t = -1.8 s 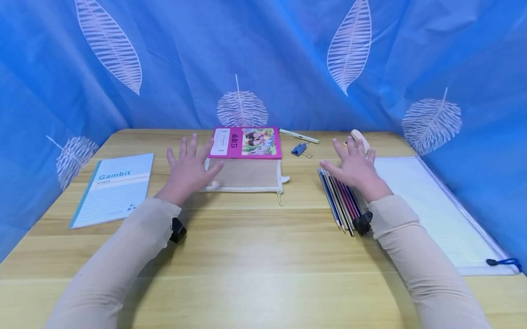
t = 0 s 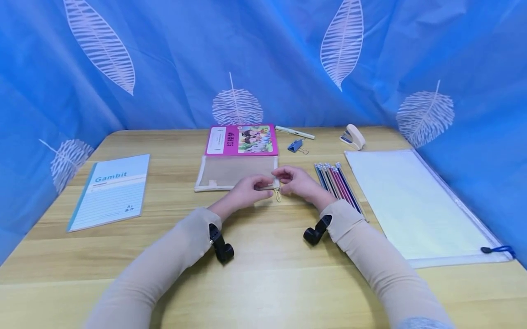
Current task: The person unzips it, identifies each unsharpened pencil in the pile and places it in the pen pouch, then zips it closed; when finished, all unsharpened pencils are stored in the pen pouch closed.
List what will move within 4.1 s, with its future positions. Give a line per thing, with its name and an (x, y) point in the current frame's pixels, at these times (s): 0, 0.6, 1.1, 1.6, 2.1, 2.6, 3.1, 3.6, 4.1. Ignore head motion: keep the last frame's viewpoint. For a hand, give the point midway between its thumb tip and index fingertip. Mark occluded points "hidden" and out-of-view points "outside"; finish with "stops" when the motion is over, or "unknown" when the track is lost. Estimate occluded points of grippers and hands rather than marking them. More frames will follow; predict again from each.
left hand: (273, 187) (272, 187) (270, 185) (269, 178) (268, 176) (266, 181) (260, 182) (232, 183) (196, 186)

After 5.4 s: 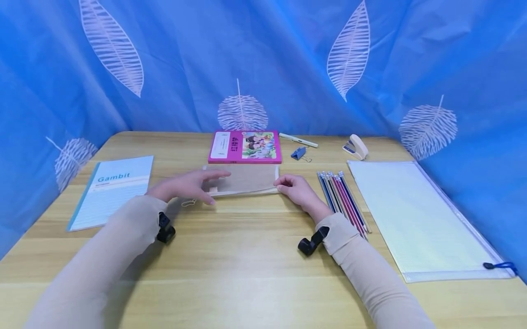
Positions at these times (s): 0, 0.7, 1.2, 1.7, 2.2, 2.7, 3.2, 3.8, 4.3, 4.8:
beige mesh pen pouch: (241, 179) (239, 181) (241, 180) (241, 180) (241, 180) (242, 181) (242, 182) (244, 182) (248, 183) (254, 182)
yellow unsharpened pencil: hidden hidden hidden (356, 204) (356, 204) (355, 203) (355, 203) (345, 182) (287, 183) (264, 187)
left hand: (222, 189) (219, 189) (217, 183) (216, 182) (217, 183) (217, 183) (217, 184) (219, 185) (225, 185) (232, 185)
right hand: (276, 186) (278, 187) (326, 174) (358, 191) (356, 198) (356, 199) (352, 198) (346, 179) (291, 181) (265, 187)

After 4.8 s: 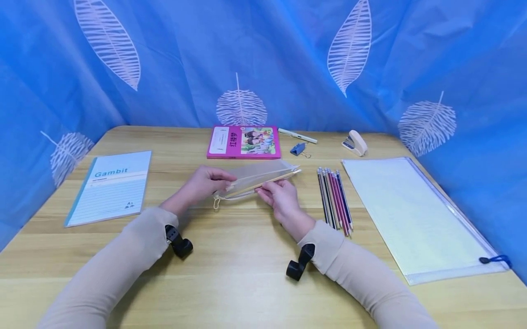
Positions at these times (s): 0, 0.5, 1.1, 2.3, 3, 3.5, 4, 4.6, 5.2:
yellow unsharpened pencil: (263, 184) (261, 184) (258, 185) stops
red striped unsharpened pencil: hidden hidden hidden (345, 205) (350, 206) (352, 207) (339, 178) (285, 191) (262, 204)
right hand: (264, 183) (258, 188) (316, 183) (339, 194) (339, 192) (340, 193) (340, 176) (286, 190) (265, 203)

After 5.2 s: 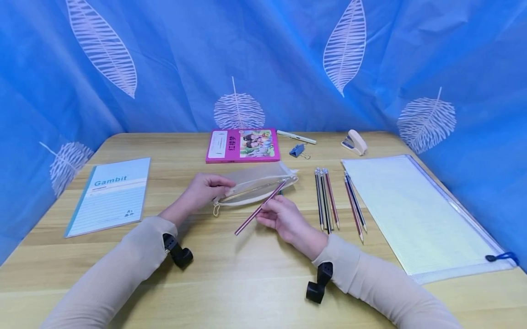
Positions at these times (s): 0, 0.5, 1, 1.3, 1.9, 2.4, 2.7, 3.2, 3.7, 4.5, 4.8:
red striped unsharpened pencil: (261, 207) (263, 189) (262, 187) (262, 186) (262, 176) stops
yellow unsharpened pencil: (329, 200) (329, 200) (329, 200) (329, 200) (329, 200) (329, 200) (328, 200) (330, 198) (333, 198) (328, 189) (313, 183)
right hand: (264, 206) (263, 189) (262, 185) (261, 186) (302, 182) (327, 190) (327, 192) (330, 192) (332, 191) (329, 190) (314, 186)

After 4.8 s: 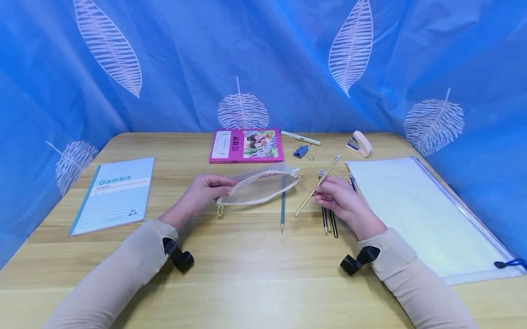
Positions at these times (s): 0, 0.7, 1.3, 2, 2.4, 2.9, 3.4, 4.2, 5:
yellow unsharpened pencil: (318, 186) (283, 184) (265, 187) (262, 187) (261, 189) hidden hidden hidden hidden
black striped unsharpened pencil: (333, 218) (333, 218) (333, 218) (333, 218) (333, 218) (333, 218) (330, 205) (336, 200) (333, 190)
right hand: (318, 188) (279, 185) (260, 191) (259, 191) (295, 187) (331, 190) (330, 191) (332, 188) (333, 184)

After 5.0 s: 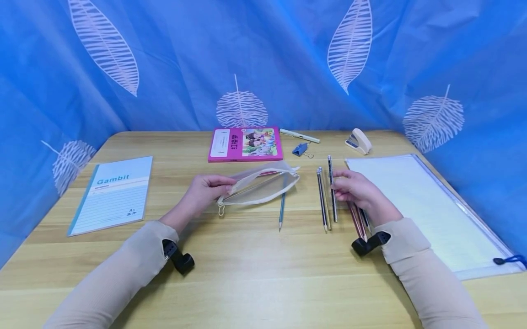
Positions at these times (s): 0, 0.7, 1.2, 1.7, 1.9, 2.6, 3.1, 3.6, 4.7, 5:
black striped unsharpened pencil: (333, 189) (299, 183) (277, 183) (266, 186) (267, 184) (267, 176) stops
yellow unsharpened pencil: (325, 199) (325, 199) (325, 199) (325, 199) (325, 199) (325, 199) (325, 199) (328, 200) (334, 199) (336, 196)
right hand: (332, 182) (305, 180) (281, 181) (268, 183) (267, 183) (277, 182) (325, 179) (326, 190) (330, 191) (333, 188)

